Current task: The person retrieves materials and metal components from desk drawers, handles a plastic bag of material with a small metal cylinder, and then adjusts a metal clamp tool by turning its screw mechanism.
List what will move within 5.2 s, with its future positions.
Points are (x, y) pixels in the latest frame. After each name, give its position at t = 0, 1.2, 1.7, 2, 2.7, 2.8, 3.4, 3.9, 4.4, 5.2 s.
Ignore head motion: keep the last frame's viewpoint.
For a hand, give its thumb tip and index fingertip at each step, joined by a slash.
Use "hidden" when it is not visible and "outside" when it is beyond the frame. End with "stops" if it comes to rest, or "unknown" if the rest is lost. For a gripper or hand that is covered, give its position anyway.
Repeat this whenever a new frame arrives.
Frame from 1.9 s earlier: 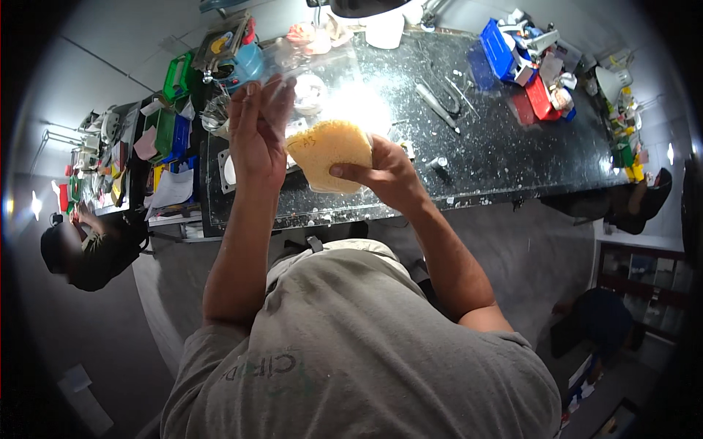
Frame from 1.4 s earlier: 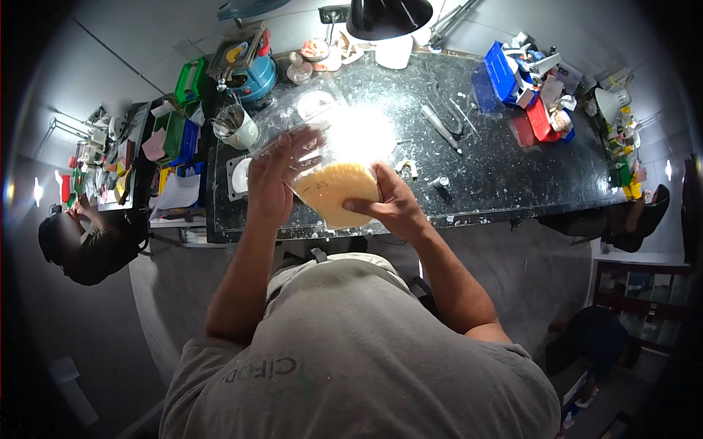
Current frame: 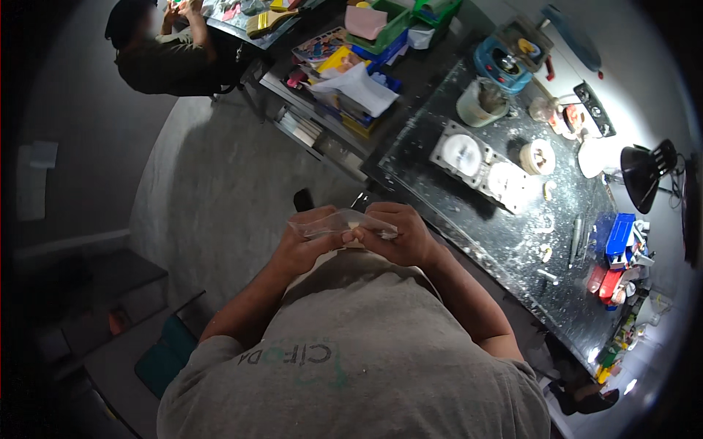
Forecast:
clear plastic bag of yellow granules: (345, 227) (202, 162) (270, 150) (326, 169) (338, 160) (343, 157) stops
grey desk drawer: (313, 143) (307, 137) (293, 126) (293, 126) (289, 151) (287, 149) (294, 154) (287, 162) (289, 146) (289, 146)
left hand: (351, 231)/(351, 231) (202, 171)/(205, 172) (257, 140)/(265, 143) (304, 158)/(311, 160) (271, 194)/(273, 182) (263, 197)/(266, 181) (268, 201)/(271, 186) (261, 215)/(264, 203) (291, 152)/(289, 157) (317, 58)/(314, 54)
right hand: (361, 231)/(362, 229) (331, 127)/(326, 135) (310, 168)/(292, 167) (342, 186)/(346, 187) (345, 175)/(347, 177) (339, 184)/(339, 187) (336, 225)/(342, 226) (330, 203)/(342, 198) (322, 214)/(331, 214) (335, 62)/(352, 78)

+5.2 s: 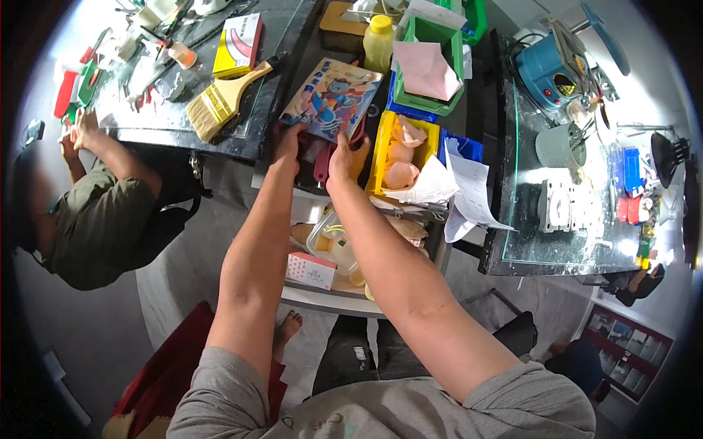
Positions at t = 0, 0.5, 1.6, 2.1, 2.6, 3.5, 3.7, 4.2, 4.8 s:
colorful books with pink-handled item: (331, 99) (292, 174) (270, 279) (272, 270) (271, 275) (274, 206) (293, 165) (304, 139) hidden
black metal screw clamp: hidden (334, 139) (334, 139) (334, 139) (335, 149) (342, 280) (368, 323) (538, 350) (627, 275)
small metal cylinder: hidden (370, 111) hidden (341, 91) hidden hidden hidden hidden hidden
left hand: (308, 126)/(295, 119) (278, 205)/(276, 195) (275, 304)/(278, 294) (276, 297)/(276, 285) (274, 300)/(271, 288) (264, 233)/(260, 221) (285, 189)/(280, 183) (273, 202)/(266, 192) (583, 277)/(586, 267)
right hand: (343, 127)/(364, 136) (339, 176)/(348, 170) (394, 108)/(390, 102) (337, 83)/(346, 87) (344, 114)/(353, 120) (330, 277)/(337, 290) (376, 344)/(391, 340) (553, 332)/(543, 344) (644, 268)/(637, 267)

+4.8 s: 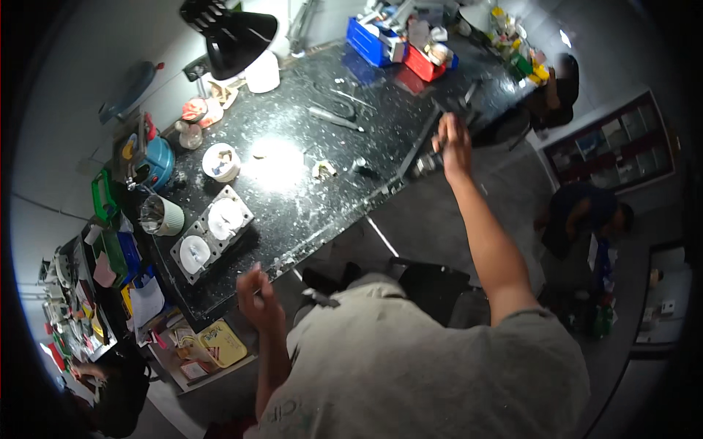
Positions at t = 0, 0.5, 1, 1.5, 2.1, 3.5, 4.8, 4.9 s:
black metal screw clamp: (437, 148) (404, 96) (410, 110) (407, 124) (419, 118) (410, 124) (403, 126) (403, 125)
left hand: (261, 278)/(256, 267) (370, 153)/(363, 129) (400, 110)/(394, 102) (391, 113)/(387, 110) (395, 116)/(382, 105) (390, 154)/(386, 144) stops
right hand: (454, 111)/(442, 122) (393, 99)/(392, 105) (395, 127)/(388, 129) (398, 149)/(393, 145) (438, 129)/(444, 102) (440, 100)/(421, 78) (432, 102)/(418, 100) (430, 99)/(428, 104)

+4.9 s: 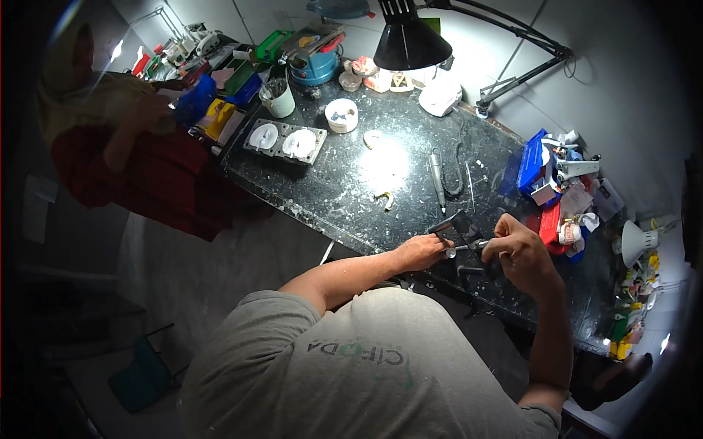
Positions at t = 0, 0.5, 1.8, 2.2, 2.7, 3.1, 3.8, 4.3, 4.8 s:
left hand: (444, 257)/(451, 246) (446, 258)/(454, 244) (451, 260)/(458, 243) (408, 256)/(414, 237) (219, 52)/(226, 67) (232, 72)/(233, 87) (223, 36)/(221, 40) (410, 259)/(422, 245) (446, 263)/(453, 239)
right hand: (496, 249)/(487, 250) (499, 254)/(479, 230) (506, 248)/(496, 214) (494, 265)/(511, 260) (501, 257)/(513, 266) (510, 266)/(527, 284) (508, 249)/(524, 267) (532, 251)/(528, 237) (479, 238)/(477, 241)

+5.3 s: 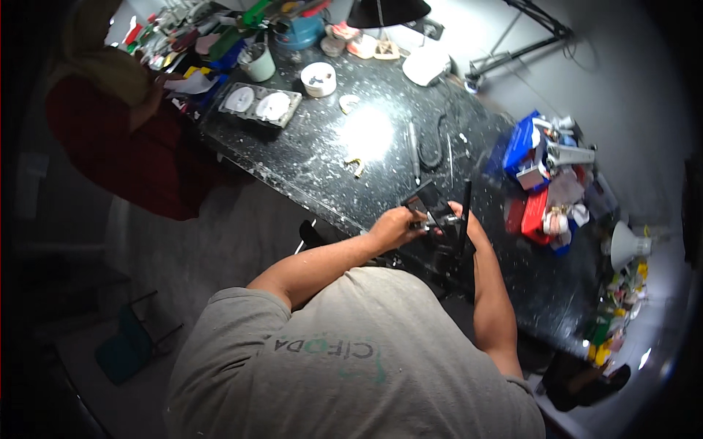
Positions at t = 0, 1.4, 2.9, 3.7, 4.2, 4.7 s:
black metal screw clamp: (437, 219) (439, 217) (453, 207) (429, 217) (428, 216) (419, 208)
right hand: (442, 213)/(437, 207) (481, 191)/(477, 193) (488, 189)/(517, 188) (455, 217)/(459, 211) (453, 201)/(462, 243) (456, 222)/(429, 215)

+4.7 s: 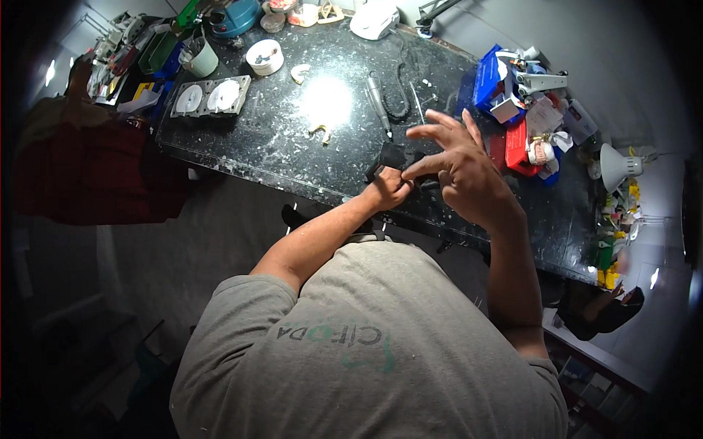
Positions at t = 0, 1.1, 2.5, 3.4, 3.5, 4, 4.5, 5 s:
black metal screw clamp: (398, 162) (407, 169) (410, 167) (407, 169) (409, 169) (411, 168) (410, 170) (415, 168)
right hand: (442, 166)/(412, 165) (420, 152)/(440, 143) (441, 173)/(433, 149) (459, 165)/(454, 158) (446, 155)/(430, 140) (442, 157)/(426, 139) (462, 174)/(463, 165) (452, 154)/(444, 147)

